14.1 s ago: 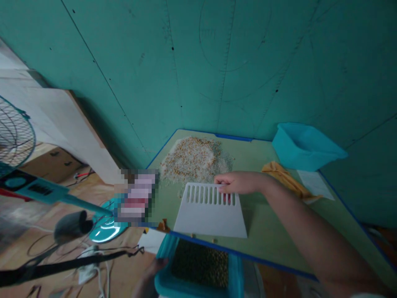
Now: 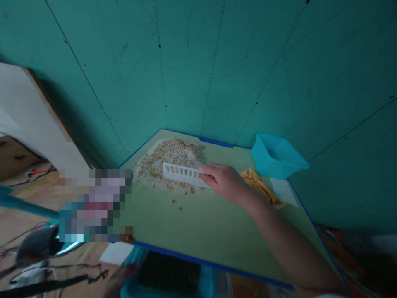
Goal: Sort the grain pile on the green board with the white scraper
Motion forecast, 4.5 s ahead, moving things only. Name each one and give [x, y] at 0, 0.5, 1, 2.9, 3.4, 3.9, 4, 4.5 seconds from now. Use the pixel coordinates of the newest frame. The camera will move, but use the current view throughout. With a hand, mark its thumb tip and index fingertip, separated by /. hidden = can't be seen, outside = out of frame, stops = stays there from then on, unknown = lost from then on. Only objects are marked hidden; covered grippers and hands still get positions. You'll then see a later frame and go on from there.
white slotted scraper: [186, 175] [183, 180] [182, 183] [189, 197] [190, 201] [188, 217] [185, 223] [185, 226]
blue tub holding beans: hidden hidden hidden [175, 265] [176, 270] [176, 277] [178, 280] [188, 287]
right hand: [201, 176]/[197, 174] [198, 181]/[195, 179] [197, 183]/[194, 182] [200, 185]/[200, 188] [201, 189]/[203, 192] [201, 203]/[205, 204] [201, 211]/[205, 210] [201, 215]/[204, 214]

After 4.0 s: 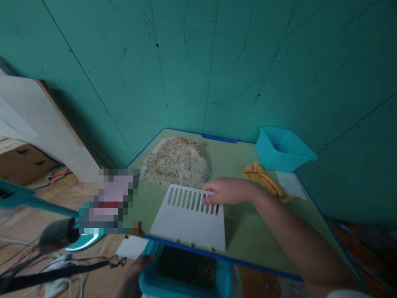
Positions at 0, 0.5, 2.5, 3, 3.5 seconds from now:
white slotted scraper: [190, 217] [191, 219] [245, 218] [218, 193] [156, 198]
blue tub holding beans: [187, 270] [196, 276] [191, 264] [176, 266] [159, 269]
left hand: [154, 251]/[159, 239] [166, 253]/[171, 240] [161, 244]/[159, 241] unknown
right hand: [205, 204]/[209, 204] [205, 209]/[208, 208] [282, 233]/[271, 234] [243, 200]/[236, 197] [180, 196]/[175, 194]

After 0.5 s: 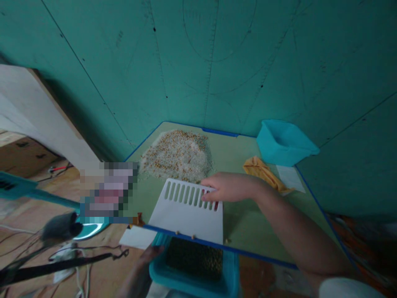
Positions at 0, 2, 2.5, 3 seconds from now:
white slotted scraper: [189, 210] [244, 210] [217, 186] [154, 190]
blue tub holding beans: [195, 264] [190, 252] [175, 255] [159, 257]
left hand: [165, 242]/[170, 231] [160, 234]/[159, 232] unknown
right hand: [204, 200]/[207, 200] [280, 224]/[269, 225] [242, 192]/[234, 189] [178, 188]/[174, 186]

